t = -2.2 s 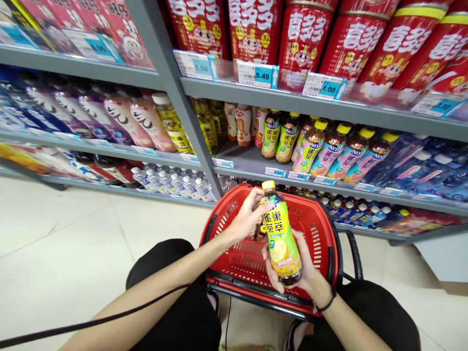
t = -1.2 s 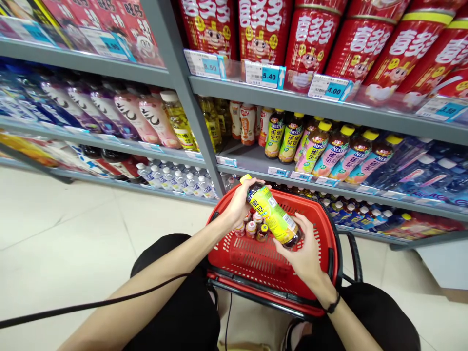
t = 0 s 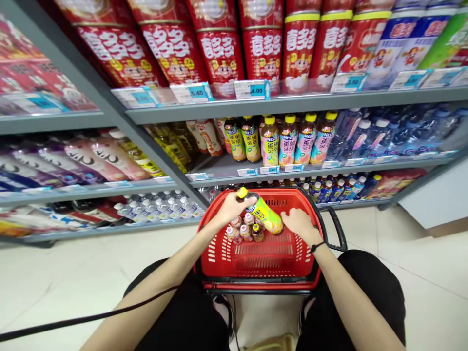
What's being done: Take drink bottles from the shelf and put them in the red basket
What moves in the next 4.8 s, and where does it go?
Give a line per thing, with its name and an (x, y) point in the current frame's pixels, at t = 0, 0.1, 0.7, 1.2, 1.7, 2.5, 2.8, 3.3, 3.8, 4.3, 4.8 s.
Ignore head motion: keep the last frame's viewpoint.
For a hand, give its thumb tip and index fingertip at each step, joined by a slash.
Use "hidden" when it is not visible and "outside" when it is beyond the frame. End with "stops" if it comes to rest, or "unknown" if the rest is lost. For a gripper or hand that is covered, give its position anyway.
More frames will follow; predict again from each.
yellow-green Nestea lemon tea bottle: (261, 212) (267, 216) (272, 229) (271, 229) (268, 230) (268, 230) (268, 230) hidden hidden hidden hidden
yellow-green Nestea lemon tea bottle: (235, 140) (235, 140) (235, 140) (235, 140) (235, 140) (231, 136) (236, 145) (240, 210) (246, 219) (237, 223) (245, 216)
left hand: (257, 199)/(254, 200) (266, 207)/(261, 205) (274, 229)/(270, 225) (274, 231)/(270, 226) (249, 175)/(253, 179) (255, 138)/(245, 124) (251, 147)/(239, 144) (226, 188)/(230, 194) (239, 213)/(240, 203) (216, 192)/(236, 191) (227, 206)/(232, 192)
right hand: (281, 211)/(282, 220) (285, 215)/(287, 219) (285, 219)/(290, 219) (281, 219)/(286, 220) (274, 228)/(281, 227) (271, 226)/(276, 225) (272, 227)/(275, 225) (254, 209)/(241, 221) (241, 248)/(241, 232) (244, 243)/(231, 242) (244, 243)/(253, 216)

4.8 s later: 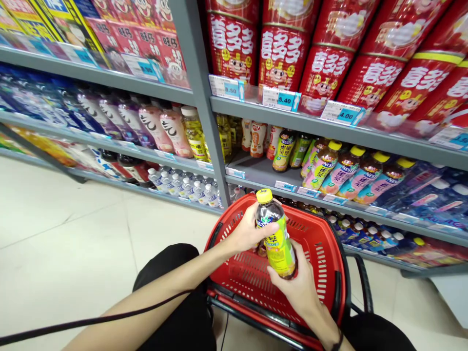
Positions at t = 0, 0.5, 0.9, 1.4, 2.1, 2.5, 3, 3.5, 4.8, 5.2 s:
yellow-green Nestea lemon tea bottle: (276, 236) (277, 235) (276, 235) (278, 234) (279, 223) (283, 230) (282, 230) (274, 229) (275, 222) (273, 221)
left hand: (280, 228)/(278, 208) (278, 226)/(279, 207) (279, 227)/(281, 207) (263, 206)/(277, 203) (278, 208)/(270, 199) (270, 205)/(273, 207) (269, 205)/(273, 205) (263, 195)/(270, 196) (246, 187)/(271, 188) (250, 190)/(272, 185)
right hand: (270, 267)/(284, 240) (274, 262)/(292, 242) (272, 262)/(290, 245) (293, 258)/(277, 260) (291, 249)/(282, 245) (306, 244)/(278, 266) (305, 244)/(277, 267) (294, 256)/(276, 259) (282, 257)/(297, 236) (288, 255)/(280, 246)

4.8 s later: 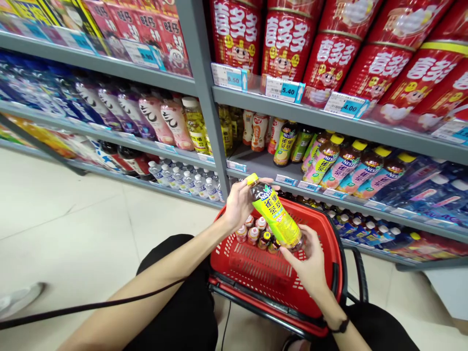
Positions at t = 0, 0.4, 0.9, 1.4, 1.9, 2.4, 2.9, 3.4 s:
yellow-green Nestea lemon tea bottle: (276, 214) (273, 213) (285, 217) (273, 222) (270, 222) (285, 235) (283, 242) (282, 220)
left hand: (248, 178)/(273, 181) (252, 182)/(273, 178) (271, 199)/(274, 182) (271, 198)/(278, 184) (266, 200)/(278, 186) (282, 226)/(292, 196) (285, 235)/(291, 198) (280, 211)/(287, 193)
right hand: (282, 247)/(297, 228) (288, 245)/(280, 237) (300, 234)/(274, 246) (287, 243)/(275, 240) (279, 250)/(281, 241) (290, 241)/(266, 264) (283, 246)/(265, 290) (297, 230)/(280, 240)

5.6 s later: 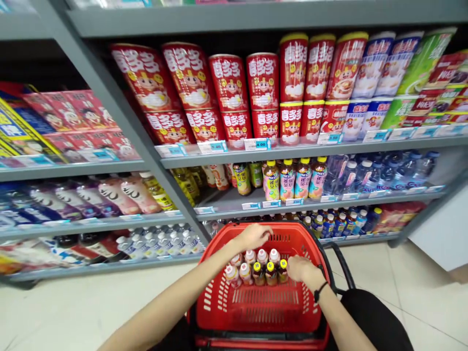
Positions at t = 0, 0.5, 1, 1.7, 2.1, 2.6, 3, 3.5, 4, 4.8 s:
yellow-green Nestea lemon tea bottle: (242, 178) (242, 178) (242, 177) (246, 245) (249, 250) (240, 249) (238, 255) (238, 256) (238, 255) (246, 244)
right hand: (284, 271)/(288, 268) (276, 281)/(281, 277) (273, 281)/(277, 278) (259, 246)/(243, 257) (258, 251)/(242, 272) (251, 262)/(241, 265) (247, 277)/(247, 264) (246, 274)/(247, 272) (246, 273)/(245, 272) (252, 263)/(253, 254)

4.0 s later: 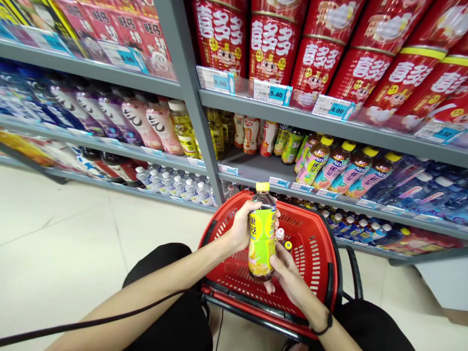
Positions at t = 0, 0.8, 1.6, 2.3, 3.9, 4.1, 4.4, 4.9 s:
yellow-green Nestea lemon tea bottle: (262, 233) (272, 225) (273, 222) (265, 225) (265, 223) (263, 226) (271, 226) (274, 226)
left hand: (260, 203)/(277, 205) (259, 192)/(273, 190) (259, 191)/(272, 186) (254, 195)/(262, 190) (243, 182)/(256, 185) (245, 183)/(258, 185) (252, 189)/(263, 188) (268, 218)/(269, 204)
right hand: (270, 256)/(264, 251) (278, 248)/(273, 235) (281, 246)/(274, 236) (277, 252)/(291, 234) (282, 249)/(284, 239) unknown

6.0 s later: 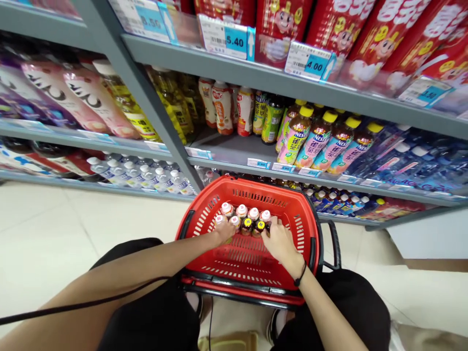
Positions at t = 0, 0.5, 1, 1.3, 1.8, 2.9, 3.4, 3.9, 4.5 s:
pink-yellow Nestea tea bottle: (294, 137) (294, 137) (294, 137) (294, 137) (293, 139) (235, 222) (225, 228) (241, 216) (239, 218)
right hand: (266, 231)/(269, 223) (266, 234)/(269, 222) (264, 238)/(267, 226) (259, 233)/(259, 227) (258, 234)/(259, 229) (229, 254)/(234, 234) (245, 245)/(221, 266) (244, 246)/(250, 230) (239, 249)/(249, 233)

